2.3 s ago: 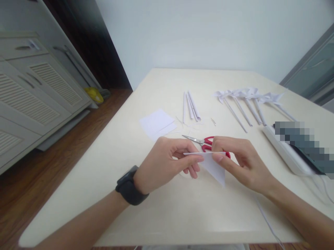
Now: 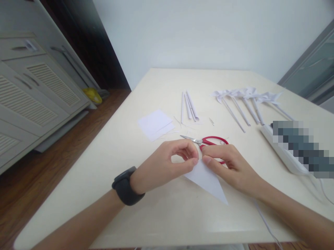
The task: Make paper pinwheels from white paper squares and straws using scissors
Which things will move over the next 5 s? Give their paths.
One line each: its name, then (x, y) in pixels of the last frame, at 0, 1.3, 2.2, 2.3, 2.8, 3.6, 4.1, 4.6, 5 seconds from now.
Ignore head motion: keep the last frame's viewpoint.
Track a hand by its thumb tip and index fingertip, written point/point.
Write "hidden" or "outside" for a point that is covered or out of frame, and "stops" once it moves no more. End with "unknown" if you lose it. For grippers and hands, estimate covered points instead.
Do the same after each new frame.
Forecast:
folded white paper triangle: (205, 177) (205, 169) (197, 154) (198, 156) (195, 166) (197, 164) (197, 165) (193, 160) (191, 153)
left hand: (198, 160)/(200, 166) (197, 154)/(196, 161) (193, 145)/(188, 150) (193, 148)/(190, 152) (197, 151)/(194, 156) (195, 153)/(197, 157) (195, 156)/(197, 159) (192, 150)/(190, 155) (191, 143)/(187, 148)
right hand: (204, 159)/(215, 172) (206, 150)/(216, 164) (207, 151)/(216, 162) (207, 152)/(216, 163) (203, 159)/(208, 166) (203, 158)/(204, 161) (203, 159)/(204, 161) (209, 155)/(210, 159) (210, 147)/(210, 147)

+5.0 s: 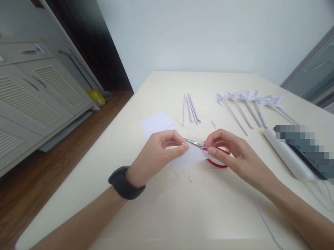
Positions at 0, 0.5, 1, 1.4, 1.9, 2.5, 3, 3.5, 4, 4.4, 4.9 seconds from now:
folded white paper triangle: (189, 156) (197, 163) (204, 168) (202, 167) (209, 159) (203, 159) (201, 161) (203, 157) (200, 154) (200, 155) (198, 158)
left hand: (189, 145)/(185, 150) (193, 156)/(194, 159) (191, 157)/(192, 160) (193, 153)/(197, 147) (195, 156)/(194, 158) (195, 156)/(195, 161) (192, 156)/(193, 160) (192, 157)/(197, 159) (191, 155)/(198, 159) (188, 154)/(193, 157) (191, 156)/(196, 160)
right hand: (209, 149)/(209, 150) (204, 156)/(206, 159) (210, 153)/(217, 159) (211, 150)/(217, 159) (212, 140)/(206, 149) (204, 158)/(203, 157) (206, 154)/(205, 154) (204, 158)/(203, 157) (208, 156)/(205, 155) (211, 155)/(207, 154) (207, 158)/(203, 156)

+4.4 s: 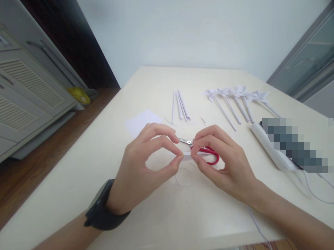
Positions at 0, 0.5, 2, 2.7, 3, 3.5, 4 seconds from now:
folded white paper triangle: (188, 156) (186, 160) (177, 160) (185, 169) (198, 186) (182, 173) (180, 173)
left hand: (175, 157)/(180, 159) (178, 158)/(183, 162) (179, 149)/(183, 148) (184, 152)/(195, 148) (187, 162)/(180, 165) (185, 156)/(178, 162) (186, 158)/(177, 164)
right hand: (199, 156)/(195, 155) (195, 159)/(191, 158) (196, 149)/(196, 153) (194, 153)/(193, 158) (190, 158)/(185, 161) (188, 165)/(192, 169) (187, 167)/(193, 171)

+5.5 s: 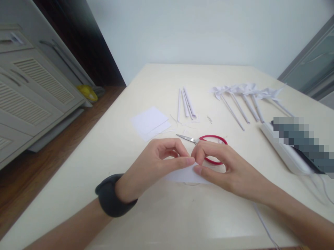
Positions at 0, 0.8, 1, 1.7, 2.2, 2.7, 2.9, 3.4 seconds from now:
folded white paper triangle: (188, 175) (188, 175) (188, 175) (187, 174) (184, 154) (184, 156) (184, 154) (178, 144)
left hand: (195, 159)/(187, 165) (194, 160)/(187, 166) (194, 160)/(187, 166) (195, 158)/(187, 164) (184, 140)/(181, 145) (186, 142)/(185, 148) (192, 152)/(190, 149) (182, 149)/(183, 145)
right hand: (197, 168)/(203, 172) (198, 169)/(203, 171) (198, 168)/(203, 171) (197, 167)/(203, 171) (206, 149)/(203, 145) (199, 154)/(199, 162) (199, 153)/(199, 163) (215, 150)/(209, 144)

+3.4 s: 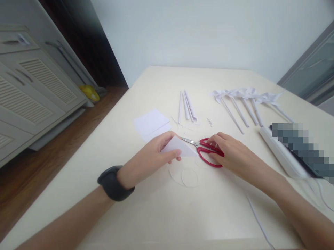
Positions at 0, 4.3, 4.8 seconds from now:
folded white paper triangle: (178, 147) (170, 155) (170, 155)
left hand: (183, 151)/(183, 148) (177, 160)/(175, 161) (178, 160)/(175, 160)

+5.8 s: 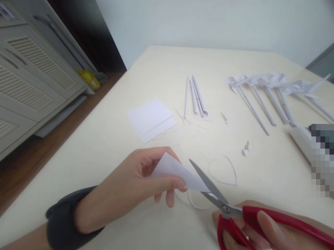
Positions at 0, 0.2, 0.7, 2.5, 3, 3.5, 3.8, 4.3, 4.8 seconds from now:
folded white paper triangle: (175, 172) (175, 171) (175, 171) (175, 174) (176, 174) (165, 147) (169, 159) (168, 163) (181, 173)
red-handled scissors: (232, 215) (233, 214) (234, 214) hidden hidden (248, 179) (228, 154) (218, 160) (225, 179)
left hand: (187, 185)/(183, 183) (186, 185)/(181, 183) (188, 185)/(184, 185) (185, 184)/(182, 189) (186, 186)/(181, 189) (175, 153)/(174, 155) (183, 170)/(180, 151) (190, 181)/(183, 146) (199, 190)/(193, 157)

